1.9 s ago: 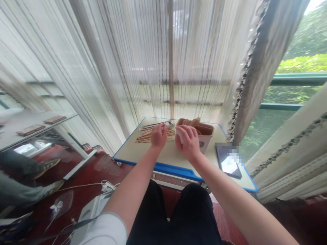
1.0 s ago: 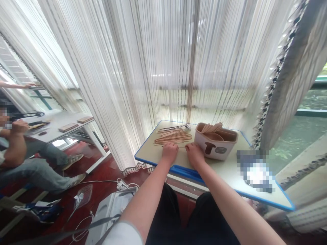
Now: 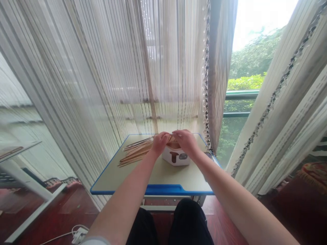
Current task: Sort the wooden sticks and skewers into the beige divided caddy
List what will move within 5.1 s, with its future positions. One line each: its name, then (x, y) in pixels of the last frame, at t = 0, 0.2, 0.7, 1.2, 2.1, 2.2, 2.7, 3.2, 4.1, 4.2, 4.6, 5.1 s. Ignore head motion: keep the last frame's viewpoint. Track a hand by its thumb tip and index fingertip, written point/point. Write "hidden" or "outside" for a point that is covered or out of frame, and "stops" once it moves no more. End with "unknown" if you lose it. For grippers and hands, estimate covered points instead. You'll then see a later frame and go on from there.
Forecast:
thin wooden stick: hidden hidden hidden (142, 160) (146, 152) (151, 144) (169, 131) (168, 138) hidden hidden hidden hidden
thin wooden stick: hidden hidden hidden hidden hidden hidden hidden hidden (143, 159) (143, 158) (143, 162) (159, 135)
left hand: (166, 134)/(170, 136) (167, 134)/(171, 139) (166, 137)/(166, 137) (138, 163)/(139, 159) (143, 156)/(144, 152) (150, 147)/(152, 143) (165, 134)/(168, 131) unknown
right hand: (174, 134)/(172, 134) (174, 134)/(171, 132) (174, 138)/(171, 131) (148, 162)/(148, 155) (147, 149)/(149, 147) (151, 141)/(152, 139) (172, 124)/(171, 125) (171, 133)/(170, 135) (150, 161)/(149, 157) (150, 160)/(149, 156) (150, 160)/(149, 162) (162, 128)/(160, 125)

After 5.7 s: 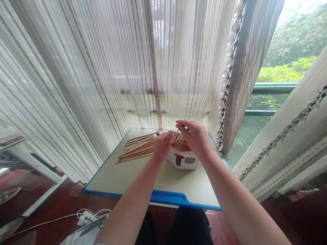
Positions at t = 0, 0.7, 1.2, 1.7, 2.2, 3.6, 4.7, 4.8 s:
thin wooden stick: hidden hidden (146, 156) (148, 151) (177, 118) hidden hidden hidden
thin wooden stick: hidden hidden hidden hidden hidden hidden (181, 128) (188, 127)
left hand: (171, 132)/(175, 136) (140, 153)/(141, 151) (140, 158)/(142, 156) (143, 155)/(144, 152) (169, 131)/(170, 123) (136, 161)/(136, 160) (175, 138)/(170, 128) (180, 136)/(174, 127)
right hand: (179, 125)/(176, 122) (149, 156)/(145, 152) (152, 157)/(150, 154) (152, 150)/(152, 151) (191, 102)/(188, 104) (148, 155)/(145, 149) (197, 118)/(194, 112) (210, 117)/(206, 113)

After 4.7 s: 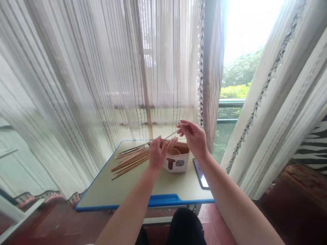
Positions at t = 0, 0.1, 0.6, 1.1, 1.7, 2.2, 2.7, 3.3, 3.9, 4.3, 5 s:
thin wooden stick: (171, 135) (176, 134) (167, 142) hidden hidden hidden hidden hidden hidden hidden hidden
left hand: (166, 144)/(162, 137) (171, 143)/(165, 136) (168, 145)/(165, 138) (170, 143)/(171, 143) (171, 145)/(171, 139) (147, 144)/(149, 138) (128, 156)/(129, 155) (128, 159)/(128, 159) (123, 160)/(125, 161) (122, 159)/(124, 158) (129, 161)/(129, 161)
right hand: (181, 126)/(179, 123) (189, 125)/(187, 123) (171, 139)/(168, 139) (178, 136)/(176, 133) (178, 138)/(176, 134) (173, 141)/(174, 134) (142, 152)/(139, 149) (140, 154)/(139, 152) (139, 160)/(139, 161) (140, 160)/(139, 162) (142, 157)/(142, 158)

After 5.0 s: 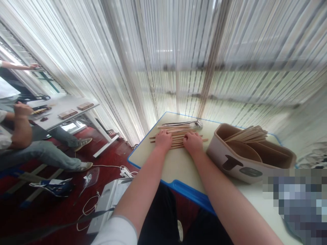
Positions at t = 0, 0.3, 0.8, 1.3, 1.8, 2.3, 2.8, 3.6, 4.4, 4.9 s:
left hand: (171, 136)/(171, 136) (171, 136)/(170, 135) (171, 137)/(170, 138) (170, 138)/(167, 137) (160, 136)/(159, 136) (161, 138)/(161, 138) (172, 136)/(172, 136) (175, 135)/(174, 135) (166, 130)/(168, 132) (175, 142)/(175, 142)
right hand: (186, 137)/(185, 138) (186, 138)/(186, 139) (186, 138)/(186, 139) (187, 138)/(186, 138) (189, 138)/(186, 138) (194, 135)/(190, 135) (194, 137)/(192, 134) (184, 136)/(182, 134) (186, 138)/(186, 139) (185, 139)/(185, 139)

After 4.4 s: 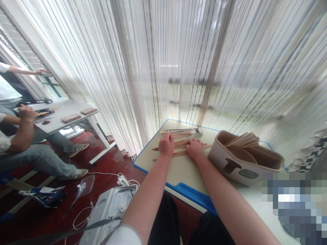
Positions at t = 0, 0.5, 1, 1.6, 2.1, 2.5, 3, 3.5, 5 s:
thin wooden stick: hidden (182, 146) (186, 141) (268, 135) (249, 137) (246, 136) (244, 140) hidden hidden
left hand: (171, 136)/(173, 137) (179, 147)/(178, 147) (184, 141)/(184, 141) (239, 140)/(244, 136) (238, 141)/(240, 138) (236, 140)/(238, 141) (238, 141)/(238, 144) (236, 141)/(235, 139) (166, 150)/(162, 149)
right hand: (189, 144)/(188, 145) (188, 145)/(187, 145) (194, 137)/(192, 137) outside/(319, 112) (268, 127)/(258, 120) (261, 129)/(256, 127) (260, 138)/(250, 132) (259, 140)/(258, 126) (187, 154)/(184, 145)

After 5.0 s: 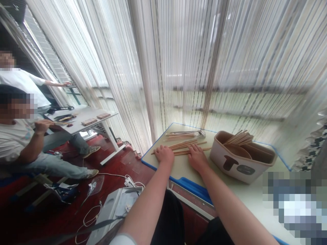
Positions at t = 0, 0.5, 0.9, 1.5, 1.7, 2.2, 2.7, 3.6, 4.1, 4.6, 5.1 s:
thin wooden stick: hidden hidden hidden hidden hidden hidden hidden (177, 145) (184, 144) (202, 131) (247, 131)
left hand: (170, 149)/(167, 148) (168, 150)/(168, 149) (167, 150)/(168, 149) (167, 148)/(169, 149) (167, 148)/(169, 148) (171, 148)/(170, 149) (172, 150)/(171, 149) (174, 147)/(175, 148) (168, 148)/(169, 150) (192, 140)/(196, 136) (235, 136)/(239, 138)
right hand: (189, 152)/(187, 145) (181, 151)/(182, 144) (182, 150)/(183, 144) (185, 145)/(187, 141) (185, 147)/(184, 145) (183, 147)/(185, 143) (183, 148)/(184, 143) (182, 141)/(180, 143) (199, 138)/(196, 140) (208, 128)/(205, 128) (263, 119)/(257, 111)

